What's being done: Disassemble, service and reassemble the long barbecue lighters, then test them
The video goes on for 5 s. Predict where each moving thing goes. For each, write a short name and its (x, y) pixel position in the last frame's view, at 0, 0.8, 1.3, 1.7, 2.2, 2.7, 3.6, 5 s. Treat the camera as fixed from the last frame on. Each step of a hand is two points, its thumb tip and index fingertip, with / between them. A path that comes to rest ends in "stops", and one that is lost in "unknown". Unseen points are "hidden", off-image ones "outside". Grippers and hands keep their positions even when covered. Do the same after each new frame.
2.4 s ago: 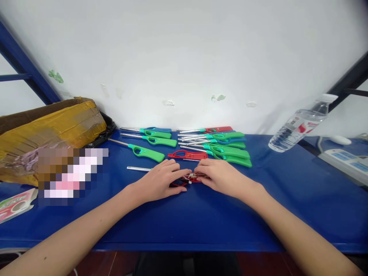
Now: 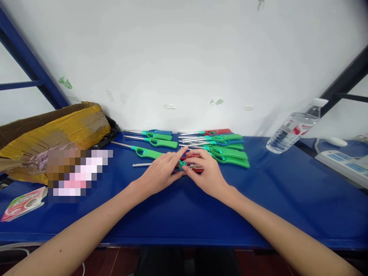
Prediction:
opened red barbecue lighter with metal nozzle: (191, 169) (185, 169) (185, 169) (182, 169) (183, 168) stops
small teal plastic trigger piece: (182, 164) (201, 164) (198, 173) (197, 172) stops
left hand: (185, 171)/(188, 148) (167, 164)/(168, 164) (166, 164)/(167, 166) (166, 162)/(167, 163) (165, 168)/(171, 165) (170, 168)/(172, 165) (175, 165)/(180, 167) (178, 171)/(180, 170)
right hand: (185, 166)/(182, 165) (203, 165)/(201, 167) (200, 174)/(196, 173) stops

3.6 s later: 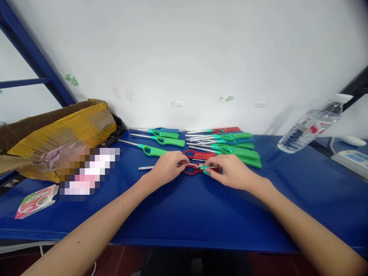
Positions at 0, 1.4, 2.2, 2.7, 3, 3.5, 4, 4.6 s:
left hand: (184, 164)/(188, 166) (187, 170)/(188, 169) (188, 171)/(191, 169) (185, 172)/(190, 170) (191, 175)/(192, 168) (190, 175)/(193, 170) (189, 175)/(195, 169) (190, 173)/(194, 166)

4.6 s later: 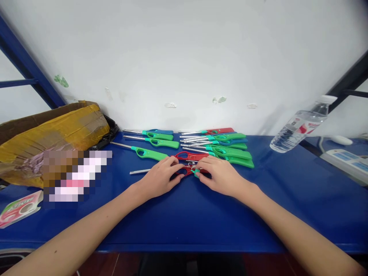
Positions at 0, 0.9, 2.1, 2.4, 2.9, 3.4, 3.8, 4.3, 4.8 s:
small teal plastic trigger piece: (197, 172) (196, 173) (196, 173) (196, 173) (198, 173) (196, 167) (190, 166) (188, 167) (190, 165)
left hand: (183, 174)/(187, 168) (178, 166)/(184, 165) (186, 170)/(191, 168) (186, 178)/(193, 176) (187, 184)/(193, 176) (184, 173)/(189, 167) (187, 173)/(194, 159) (185, 172)/(193, 161) (182, 167)/(188, 163)
right hand: (199, 173)/(196, 173) (198, 173)/(197, 174) (198, 173)/(197, 174) (199, 174)/(199, 176) (200, 174)/(197, 175) (200, 168)/(196, 168) (194, 165)/(191, 165) (192, 165)/(189, 165) (190, 168)/(191, 171)

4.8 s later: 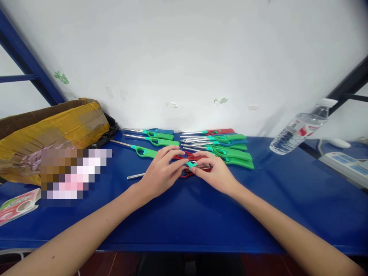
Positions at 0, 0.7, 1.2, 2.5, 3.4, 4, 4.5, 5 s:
small teal plastic trigger piece: (191, 165) (180, 169) (180, 170) (183, 172) stops
left hand: (183, 167)/(189, 163) (181, 171)/(181, 168) (181, 173)/(181, 170) (183, 176)/(186, 171) (185, 173)/(184, 168) (186, 174)/(184, 169) (184, 175)/(185, 165) (180, 170)/(180, 170)
right hand: (191, 168)/(192, 170) (198, 172)/(193, 172) (192, 172)/(187, 172) (191, 170)/(187, 171) (192, 170)/(184, 155) (195, 172)/(190, 169) (195, 171)/(192, 173) (195, 172)/(193, 173)

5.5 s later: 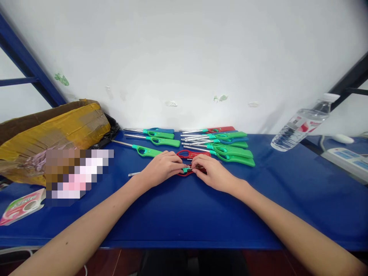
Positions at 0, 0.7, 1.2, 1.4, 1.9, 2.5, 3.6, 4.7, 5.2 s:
opened red barbecue lighter with metal nozzle: (189, 170) (190, 170) (189, 171) (189, 169) (189, 169) (189, 171) (182, 171) stops
left hand: (184, 171)/(187, 168) (184, 171)/(187, 166) (185, 171)/(186, 167) (183, 170)/(184, 165) (180, 170)/(180, 168) (182, 171)/(180, 167) (172, 172)/(174, 169) stops
right hand: (196, 170)/(194, 172) (196, 169)/(194, 172) (195, 169)/(193, 173) (196, 167)/(193, 172) (198, 164)/(193, 166) (195, 167)/(192, 167) (184, 171)/(178, 171) (183, 167)/(181, 168) (181, 168)/(179, 169)

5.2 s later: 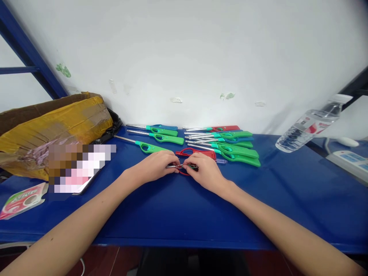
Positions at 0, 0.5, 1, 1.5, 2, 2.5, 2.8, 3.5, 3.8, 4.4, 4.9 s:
right hand: (185, 166)/(183, 167) (186, 164)/(184, 166) (188, 166)/(184, 167) (191, 171)/(183, 167) stops

